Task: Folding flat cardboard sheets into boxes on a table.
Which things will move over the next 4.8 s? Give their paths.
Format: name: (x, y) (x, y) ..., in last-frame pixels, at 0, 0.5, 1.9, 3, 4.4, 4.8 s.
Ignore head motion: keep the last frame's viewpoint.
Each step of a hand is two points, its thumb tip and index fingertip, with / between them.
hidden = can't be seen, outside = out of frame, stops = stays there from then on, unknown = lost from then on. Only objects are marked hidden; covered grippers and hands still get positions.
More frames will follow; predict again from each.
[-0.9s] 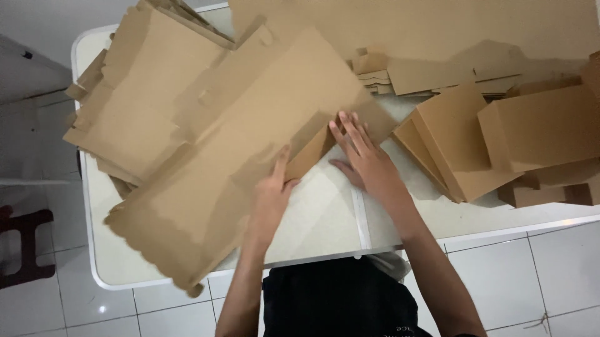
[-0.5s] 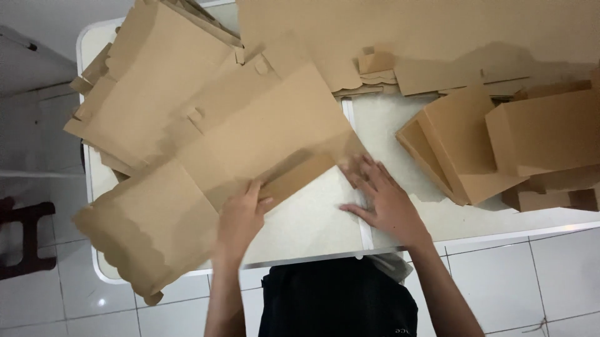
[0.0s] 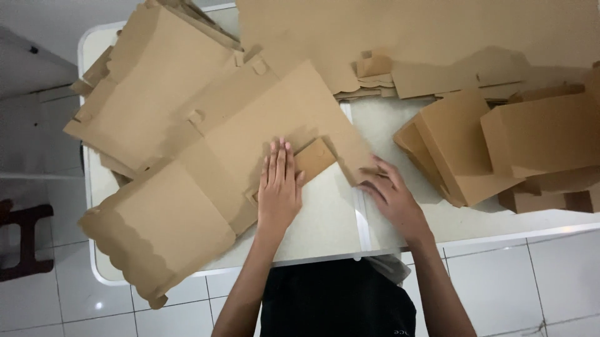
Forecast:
flat cardboard box blank with scalloped edge: (232, 168) (246, 179) (246, 181) (250, 183) (251, 215) (253, 213)
left hand: (305, 174)/(291, 145) (331, 197)/(329, 169) (330, 194)/(327, 165) (325, 176)/(306, 144) (328, 185)/(324, 150) (323, 169)/(328, 141)
right hand: (364, 186)/(360, 171) (365, 177)/(363, 162) (318, 132)/(325, 97) (348, 188)/(353, 156) (344, 170)/(334, 141) (347, 167)/(335, 142)

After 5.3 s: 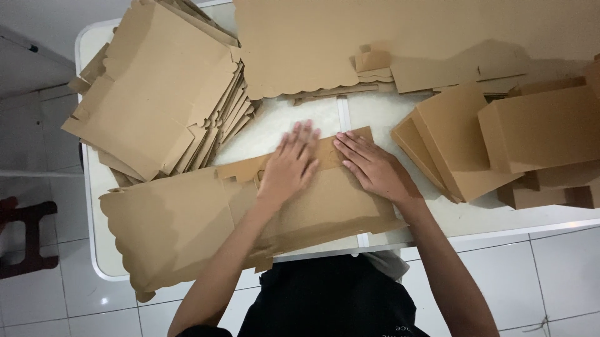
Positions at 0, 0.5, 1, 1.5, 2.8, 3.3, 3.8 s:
flat cardboard box blank with scalloped edge: (251, 211) (252, 211) (253, 211) (255, 217) (271, 202) (260, 192) (261, 184)
left hand: (318, 160)/(319, 130) (285, 158)/(274, 127) (270, 160)/(257, 132) (256, 192)/(239, 163) (256, 150)/(254, 144) (355, 160)/(352, 115) (359, 139)/(340, 103)
right hand: (343, 163)/(332, 142) (342, 164)/(332, 143) (341, 164)/(332, 141) (342, 166)/(337, 140) (381, 191)/(407, 133) (390, 201)/(390, 153) (392, 212)/(393, 165)

